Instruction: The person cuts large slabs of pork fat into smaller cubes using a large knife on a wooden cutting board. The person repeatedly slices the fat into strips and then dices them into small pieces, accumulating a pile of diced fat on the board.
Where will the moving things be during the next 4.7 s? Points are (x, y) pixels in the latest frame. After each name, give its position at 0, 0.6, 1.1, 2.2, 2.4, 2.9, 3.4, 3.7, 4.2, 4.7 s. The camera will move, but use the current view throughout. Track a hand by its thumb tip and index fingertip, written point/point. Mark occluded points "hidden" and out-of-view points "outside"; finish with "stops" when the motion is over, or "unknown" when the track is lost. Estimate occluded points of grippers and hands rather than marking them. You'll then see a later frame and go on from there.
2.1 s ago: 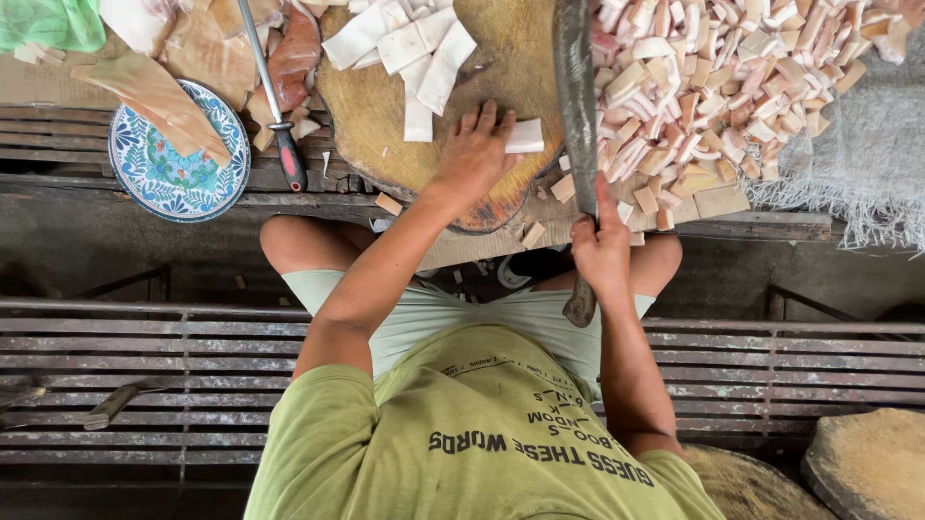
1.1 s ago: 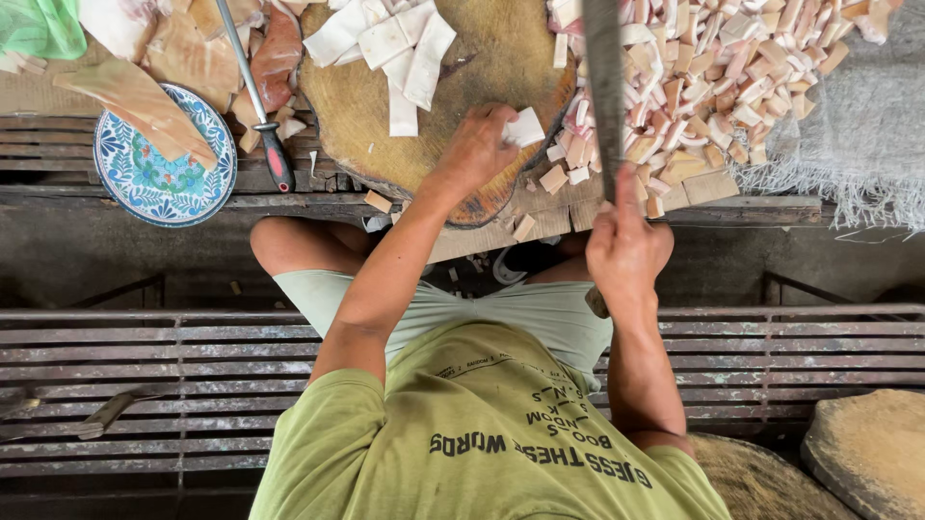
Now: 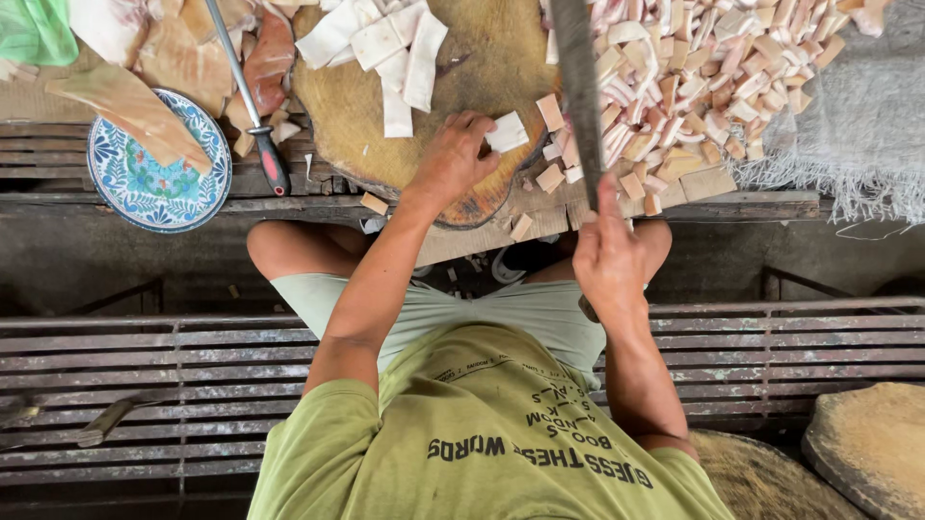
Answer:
large long-bladed knife: (582, 108) (612, 111) (548, 129) (597, 119) (582, 120) (575, 117) (538, 122) (632, 98) (646, 105) (604, 106)
white pork fat strip: (506, 133) (506, 132) (524, 112) hidden hidden hidden hidden hidden hidden hidden
long white pork fat strips: (423, 61) (423, 61) (435, 45) (509, 113) (498, 118) (507, 125) stops
left hand: (495, 155)/(491, 128) (501, 156)/(491, 123) (436, 86)/(406, 40) (499, 117)/(500, 99) (484, 123)/(481, 104) (494, 146)/(494, 110) (501, 150)/(500, 118) (505, 155)/(497, 114) (498, 154)/(490, 130) (502, 152)/(492, 126)
right hand: (596, 224)/(613, 178) (603, 233)/(624, 199) (572, 233)/(582, 190) (607, 219)/(622, 179) (595, 220)/(608, 179) (592, 219)/(605, 174) (571, 230)/(574, 183) (616, 213)/(640, 185) (624, 215)/(656, 184) (605, 221)/(624, 188)

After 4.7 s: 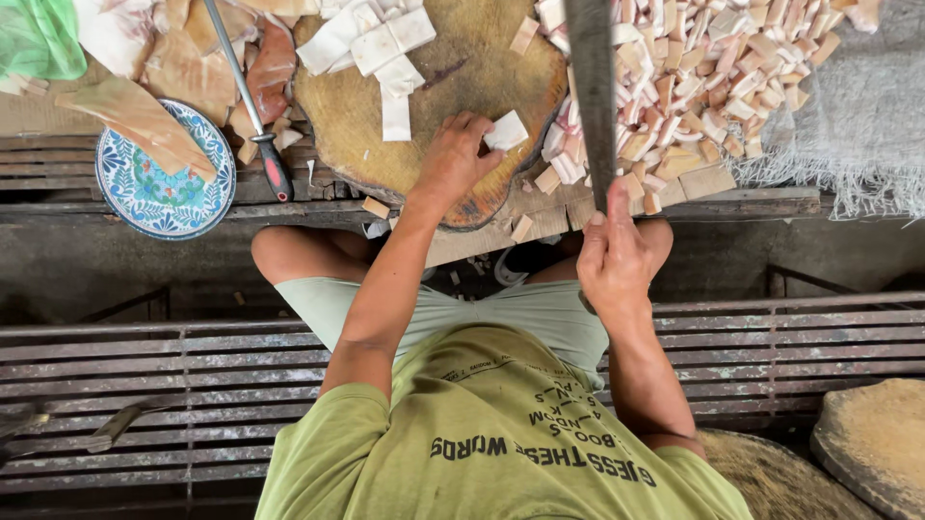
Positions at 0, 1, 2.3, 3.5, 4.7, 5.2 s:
large long-bladed knife: (596, 108) (587, 117) (570, 121) (563, 102) (582, 120) (530, 132)
white pork fat strip: (395, 116) hidden (504, 136) (494, 143) (493, 141) (518, 99)
left hand: (498, 155)/(487, 130) (399, 114)/(364, 80) (491, 159)/(491, 122) (472, 166)/(469, 139) (483, 167)/(471, 139) (466, 138)/(499, 110)
right hand: (601, 222)/(617, 189) (604, 207)/(611, 169) (585, 225)/(597, 179) (594, 229)/(603, 180) (589, 242)/(613, 203) (572, 235)/(572, 189)

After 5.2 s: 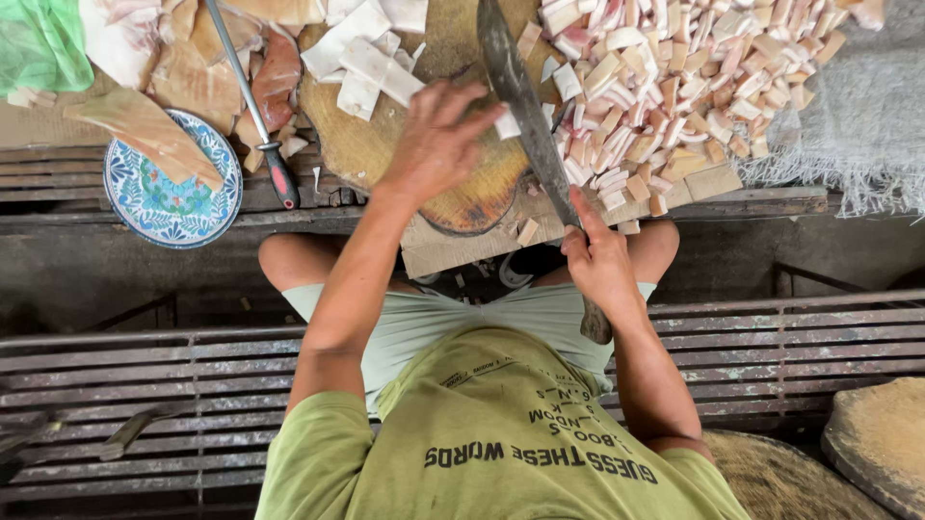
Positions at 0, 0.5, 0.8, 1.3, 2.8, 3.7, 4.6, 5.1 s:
large long-bladed knife: (533, 133) (510, 143) (573, 117) (593, 102) (515, 125) (490, 146) (506, 171) (563, 123)
white pork fat strip: (382, 71) (408, 81) (427, 89) (501, 140) (486, 151) (484, 157) hidden hidden
pork fat strip with pink patch: (358, 95) (358, 95) (358, 95) (358, 95) (358, 95) (358, 95) (379, 65) (474, 120)
left hand: (470, 139)/(501, 111) (387, 89)/(401, 47) (421, 115)/(415, 75) (493, 162)/(488, 132) (485, 171)/(474, 147) (479, 177)/(470, 144) (378, 94)/(351, 71) (451, 142)/(447, 120)
right hand: (576, 235)/(576, 190) (574, 247)/(575, 202) (599, 213)/(605, 171) (609, 213)/(620, 173) (563, 240)/(563, 192) (550, 262)/(545, 214) (579, 264)/(569, 228) (591, 212)/(596, 172)

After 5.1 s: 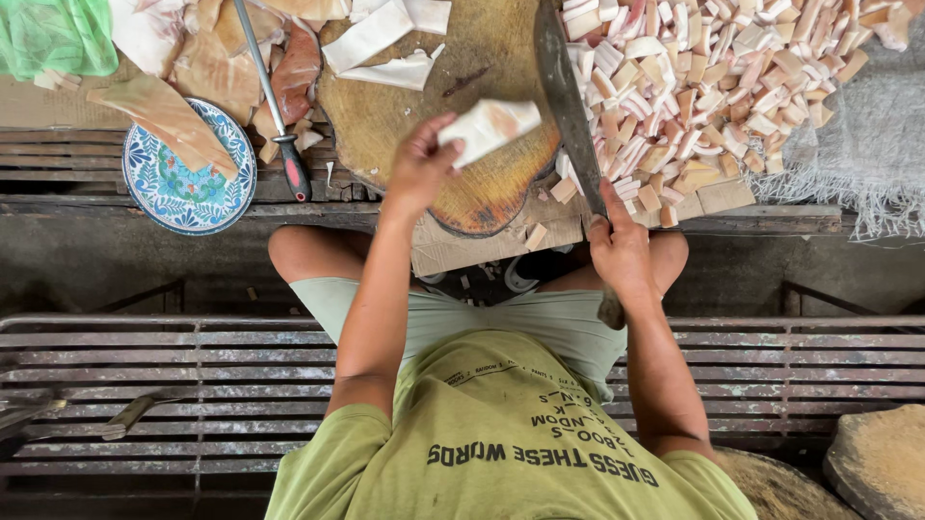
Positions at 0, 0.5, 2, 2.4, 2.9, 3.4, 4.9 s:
large long-bladed knife: (574, 130) (614, 109) (589, 123) (556, 118) (519, 151) (495, 170) (523, 140)
pork fat strip with pink patch: (488, 129) (492, 153) (494, 153) (489, 157) (494, 156) hidden hidden
tapered pork fat strip: (395, 71) (395, 71) (395, 71) (395, 71) (395, 71) (414, 68) (481, 177)
left hand: (461, 145)/(457, 123) (467, 157)/(465, 135) (473, 151)/(471, 150) (474, 153)/(468, 149) (482, 167)/(484, 157) (380, 94)/(384, 55) (472, 188)/(466, 173)
right hand: (599, 220)/(605, 181) (612, 233)/(635, 201) (597, 247)/(620, 208) (593, 251)/(604, 211) (573, 248)/(570, 206) (582, 263)/(567, 223) (574, 258)/(577, 213)

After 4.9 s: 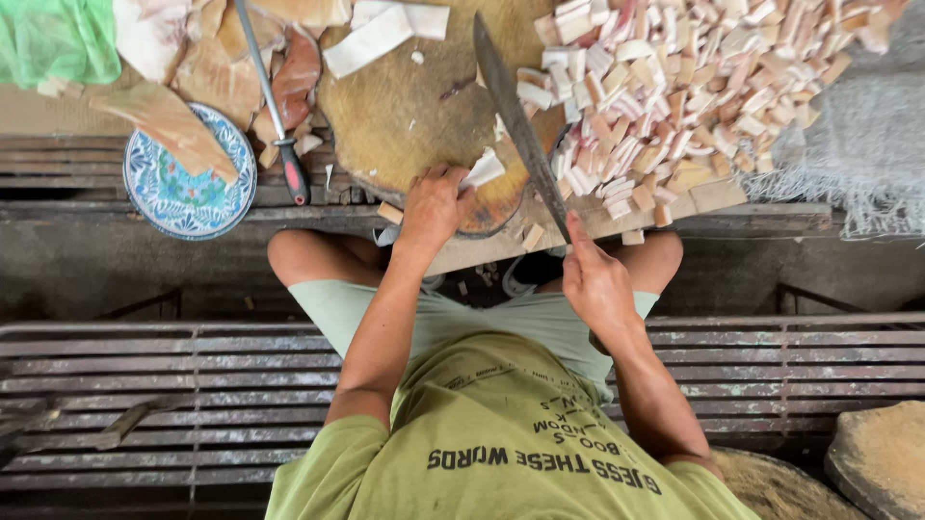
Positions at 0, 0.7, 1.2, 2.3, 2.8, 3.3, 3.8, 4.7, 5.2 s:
large long-bladed knife: (523, 137) (542, 129) (492, 166) (609, 110) (634, 103) (583, 103) (545, 108) (500, 145) (495, 149)
wide white pork fat strip: (367, 42) (367, 42) (367, 42) (460, 83) (505, 147) (499, 151) (488, 162) (489, 160) (482, 164)
left hand: (473, 185)/(467, 170) (475, 185)/(467, 178) (376, 113)/(365, 77) (450, 124)/(436, 90) (485, 179)/(487, 136) (486, 174)/(485, 141) (473, 185)/(466, 161) (480, 180)/(473, 163) (478, 193)/(467, 167)
right hand: (574, 254)/(577, 209) (572, 262)/(582, 223) (570, 273)/(565, 237) (612, 206)/(631, 159) (629, 221)/(654, 188) (614, 237)/(626, 188) (592, 242)/(597, 198) (562, 253)/(558, 210) (556, 258)/(550, 214)

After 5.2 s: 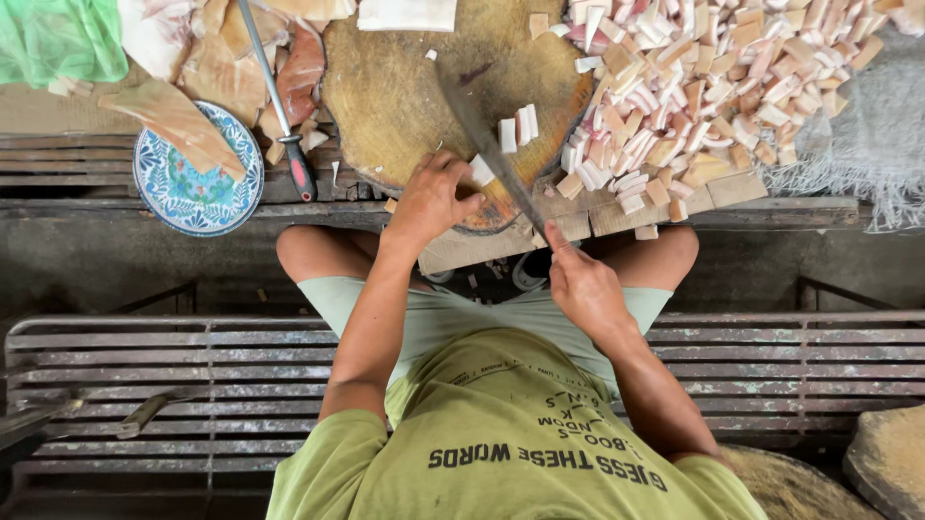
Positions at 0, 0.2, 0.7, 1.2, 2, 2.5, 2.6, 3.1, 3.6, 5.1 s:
large long-bladed knife: (493, 156) (508, 145) (582, 111) (584, 116) (523, 136) (513, 140) (521, 139) (521, 137) (515, 135) (511, 162)
rectangular pork fat strip: (406, 14) (406, 14) (427, 12) (455, 53) (506, 157) (492, 166) (493, 168) (493, 165) (493, 164) (515, 141)
left hand: (477, 200)/(466, 173) (437, 155)/(439, 134) (427, 51)/outside (437, 84)/(438, 52) (498, 174)/(496, 156) (475, 197)/(466, 171) (478, 197)/(469, 172) (484, 188)/(475, 167) (487, 183)/(477, 166) (387, 127)/(388, 112)
right hand: (556, 264)/(550, 220) (569, 267)/(569, 224) (615, 224)/(617, 182) (613, 217)/(617, 177) (574, 252)/(570, 201) (570, 258)/(565, 209) (578, 251)/(575, 205) (575, 249)/(572, 203) (572, 250)/(569, 201) (587, 257)/(578, 216)

